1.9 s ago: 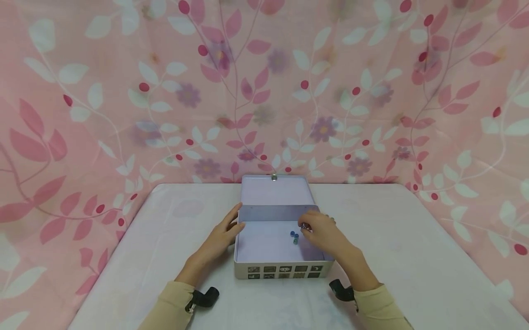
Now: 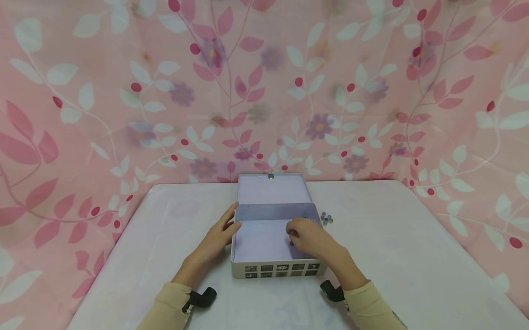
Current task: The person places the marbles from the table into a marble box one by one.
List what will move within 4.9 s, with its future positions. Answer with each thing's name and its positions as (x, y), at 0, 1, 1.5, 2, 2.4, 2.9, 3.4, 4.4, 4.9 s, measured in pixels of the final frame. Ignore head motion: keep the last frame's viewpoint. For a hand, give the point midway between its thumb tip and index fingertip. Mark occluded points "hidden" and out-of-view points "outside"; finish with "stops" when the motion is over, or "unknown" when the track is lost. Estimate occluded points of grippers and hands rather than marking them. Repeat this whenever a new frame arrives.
amber glass marble: (331, 220) hidden hidden hidden hidden (329, 221) (330, 222) (320, 211) (309, 218)
right hand: (287, 238) (299, 218) (318, 209) (329, 214) (329, 220) (329, 225) (329, 226) (316, 214) (304, 221)

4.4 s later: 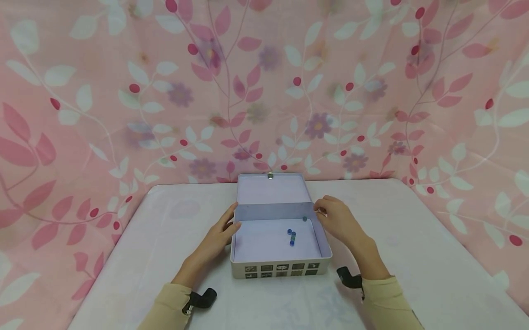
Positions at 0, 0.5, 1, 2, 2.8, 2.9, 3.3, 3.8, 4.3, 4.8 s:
amber glass marble: (319, 211) (308, 218) (297, 228) (293, 239) (292, 241) stops
right hand: (315, 213) (303, 221) (294, 229) (292, 243) (290, 236) (289, 234) (290, 222) (306, 207) (327, 211) (329, 217)

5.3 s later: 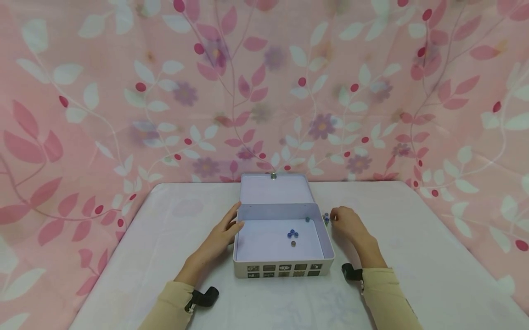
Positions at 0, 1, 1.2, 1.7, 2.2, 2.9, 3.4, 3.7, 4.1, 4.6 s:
green glass marble: (331, 220) (326, 210) (322, 208) (311, 209) (299, 219) (292, 231) (293, 238) (293, 239) (293, 237) (294, 243)
right hand: (333, 221) (324, 210) (321, 209) (307, 211) (295, 221) (288, 235) (289, 243) (291, 244) (289, 241) (293, 221)

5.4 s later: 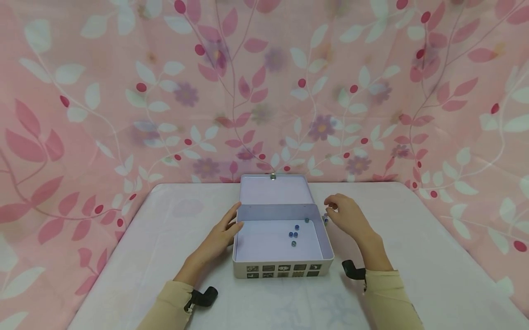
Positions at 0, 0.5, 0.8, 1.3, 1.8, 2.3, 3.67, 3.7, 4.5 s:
blue glass marble: (326, 220) (326, 220) (327, 219) (328, 219) (331, 220) (332, 218) (321, 211) (321, 211) (308, 217)
right hand: (326, 207) (329, 217) (327, 222) (328, 222) (330, 225) (330, 221) (316, 213) (315, 213) (304, 220)

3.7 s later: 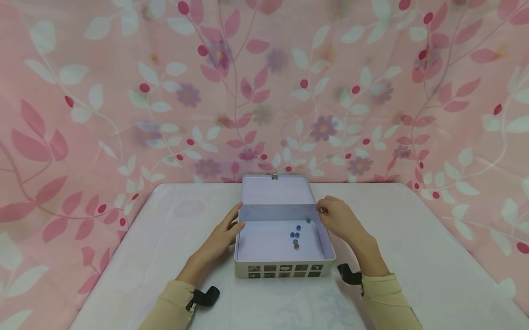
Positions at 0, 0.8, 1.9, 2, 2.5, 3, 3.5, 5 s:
blue glass marble: (322, 211) (310, 217) (292, 235) (292, 236) (292, 236) (291, 237) (282, 251) (282, 251)
right hand: (317, 214) (305, 220) (291, 240) (291, 240) (290, 241) (291, 241) (289, 239) (315, 208)

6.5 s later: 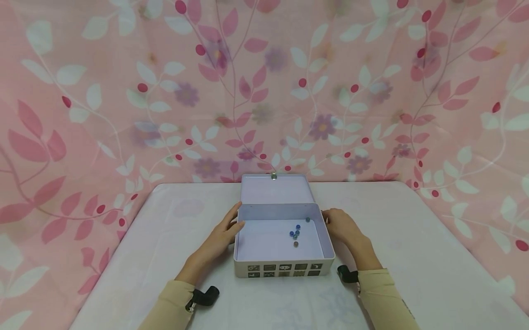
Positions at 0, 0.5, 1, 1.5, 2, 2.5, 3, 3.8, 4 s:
dark green glass marble: (326, 223) (326, 222) (326, 217) (325, 211) (318, 209) (304, 219) (295, 227) (293, 236) (293, 237)
right hand: (320, 223) (320, 224) (325, 219) (323, 212) (314, 211) (301, 222) (292, 231) (290, 240) (291, 241)

